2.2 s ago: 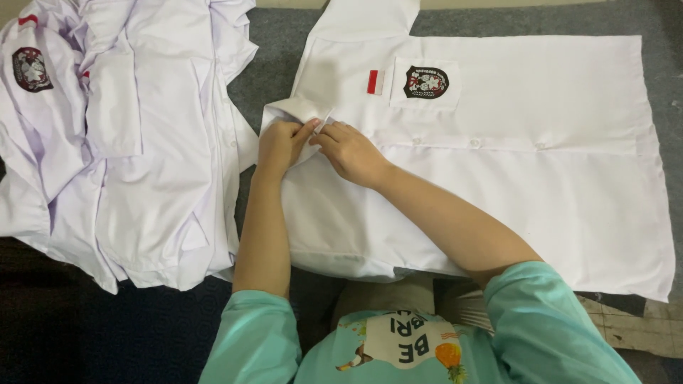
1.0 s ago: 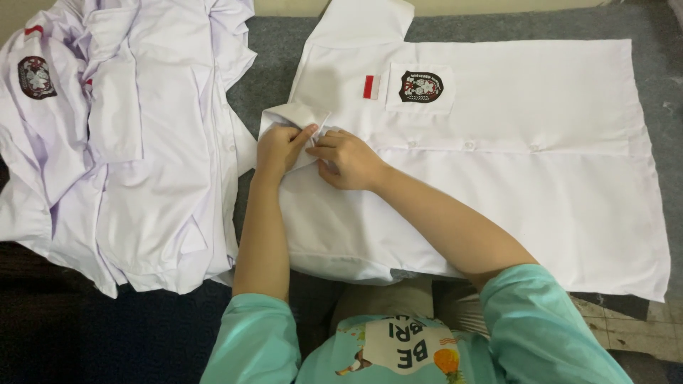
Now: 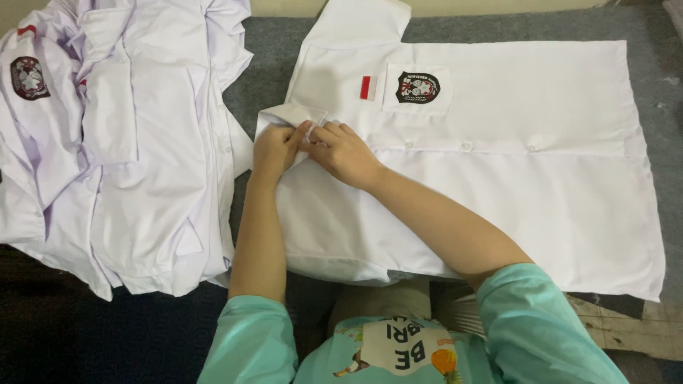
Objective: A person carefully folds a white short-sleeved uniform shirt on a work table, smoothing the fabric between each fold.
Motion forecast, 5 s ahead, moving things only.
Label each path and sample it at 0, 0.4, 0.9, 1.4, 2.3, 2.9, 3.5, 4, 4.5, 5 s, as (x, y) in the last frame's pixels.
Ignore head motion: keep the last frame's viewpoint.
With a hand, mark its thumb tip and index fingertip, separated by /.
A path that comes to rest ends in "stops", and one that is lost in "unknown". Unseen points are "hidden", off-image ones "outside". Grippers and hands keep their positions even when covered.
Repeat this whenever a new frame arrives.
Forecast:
left hand: (311, 122)/(297, 154) (310, 124)/(292, 156) (309, 124)/(292, 155) (310, 124)/(292, 153) (306, 129)/(300, 139) (308, 126)/(303, 133) (309, 129)/(302, 133) (301, 112)/(301, 131) (257, 186)/(246, 179) (284, 232)/(271, 250)
right hand: (309, 152)/(304, 148) (308, 151)/(309, 151) (308, 152)/(310, 154) (310, 151)/(313, 151) (328, 130)/(324, 115) (313, 123)/(321, 122) (313, 121)/(322, 118) (445, 143)/(451, 136) (645, 247)/(665, 241) (643, 264)/(659, 305)

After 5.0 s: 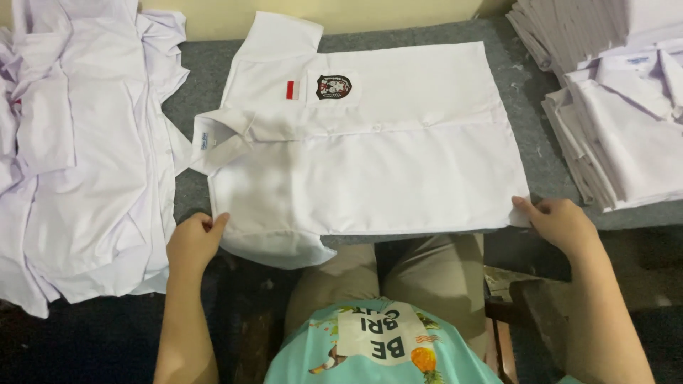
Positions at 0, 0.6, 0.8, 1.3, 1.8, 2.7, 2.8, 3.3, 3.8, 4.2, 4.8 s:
white short-sleeved uniform shirt: (361, 139) (358, 152) (360, 185) (343, 213) (345, 112) (352, 125) (355, 132) (353, 149) (362, 159) (362, 159) (355, 145)
left hand: (225, 214)/(214, 235) (207, 235)/(218, 226) (173, 278)/(184, 270) (64, 153)/(64, 131) (187, 100)/(170, 89) (207, 180)/(208, 169) (236, 220)/(238, 210) (217, 252)/(208, 259) (258, 74)/(241, 86) (243, 12)/(209, 7) (230, 32)/(223, 38)
right hand: (516, 198)/(535, 231) (543, 210)/(531, 196) (586, 232)/(572, 227) (659, 146)/(653, 139) (511, 90)/(530, 84) (521, 146)/(513, 144) (501, 177)/(498, 175) (537, 170)/(548, 157) (496, 85)/(506, 81) (487, 60)/(500, 56) (481, 36)/(488, 35)

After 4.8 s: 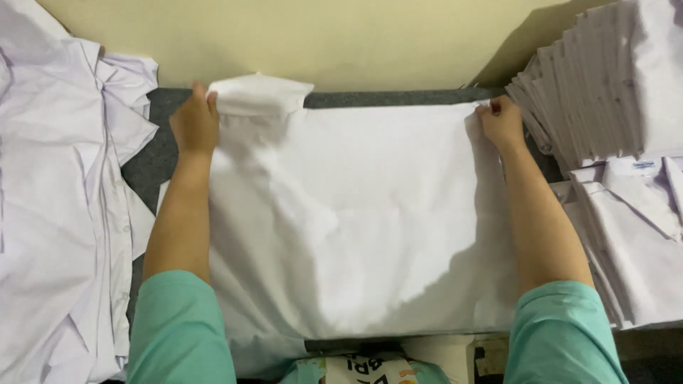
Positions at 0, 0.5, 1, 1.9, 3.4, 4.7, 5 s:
white short-sleeved uniform shirt: (347, 213) (345, 205) (342, 204) (344, 216) (340, 189) (340, 227) (339, 228)
left hand: (213, 92)/(204, 97) (224, 150)/(198, 125) (198, 304)/(188, 310) (214, 354)/(213, 372) (184, 183)/(206, 183) (182, 316)/(180, 316) (184, 296)/(150, 341)
right hand: (481, 108)/(488, 105) (478, 138)/(489, 128) (525, 294)/(527, 280) (529, 333)/(528, 282) (523, 205)/(526, 211) (522, 292)/(524, 295) (522, 285)/(525, 279)

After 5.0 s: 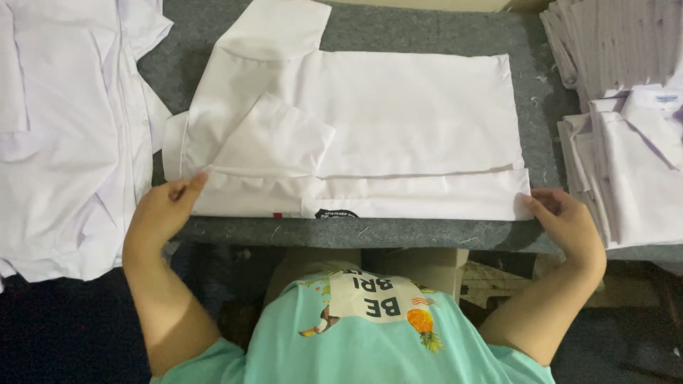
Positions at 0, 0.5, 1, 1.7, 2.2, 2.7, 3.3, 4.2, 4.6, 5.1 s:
left hand: (205, 175)/(174, 211) (217, 153)/(218, 144) (216, 147)/(209, 133) (187, 191)/(187, 194) (186, 191)/(186, 192) (182, 194)/(181, 195) (183, 192)/(184, 194) (171, 195)/(153, 188) (311, 210)/(300, 177) (312, 212)/(305, 179)
right hand: (527, 199)/(529, 197) (517, 171)/(519, 173) (510, 173)/(516, 178) (524, 198)/(529, 204) (521, 199)/(522, 205) (520, 206)/(522, 212) (519, 206)/(520, 213) (528, 199)/(545, 200) (357, 145)/(358, 130) (313, 124)/(318, 123)

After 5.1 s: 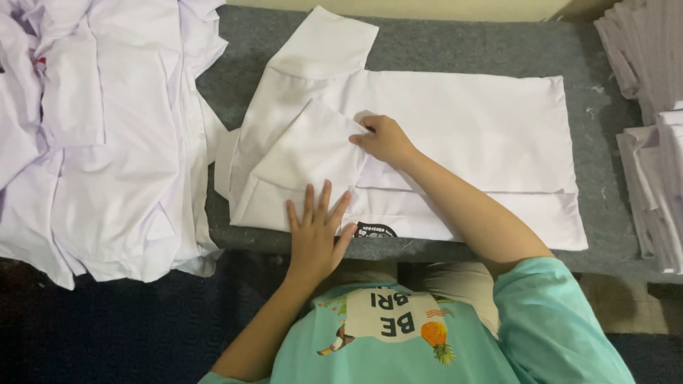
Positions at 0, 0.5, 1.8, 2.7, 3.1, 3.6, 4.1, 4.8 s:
left hand: (355, 226)/(349, 193) (302, 203)/(287, 175) (287, 185)/(280, 155) (341, 204)/(338, 175) (265, 180)/(249, 169) (269, 159)/(260, 159) (268, 157)/(258, 164) (268, 162)/(251, 154)
right hand: (354, 138)/(359, 137) (338, 123)/(339, 117) (355, 205)/(351, 183) (550, 213)/(577, 190) (562, 206)/(577, 197) (565, 204)/(568, 203) (558, 198)/(566, 197) (563, 198)/(574, 207)

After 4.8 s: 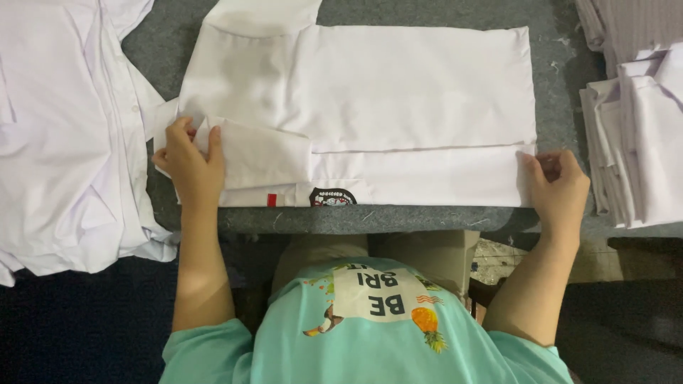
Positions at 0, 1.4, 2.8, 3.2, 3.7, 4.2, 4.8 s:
left hand: (215, 130)/(193, 122) (182, 187)/(175, 183) (358, 201)/(362, 171) (398, 195)/(405, 164) (400, 194)/(406, 163) (407, 201)/(405, 165) (303, 169)/(261, 132)
right hand: (527, 156)/(537, 164) (537, 187)/(542, 189) (508, 179)/(530, 160) (421, 188)/(433, 155) (546, 168)/(570, 155) (506, 173)/(517, 155) (469, 170)/(500, 153)

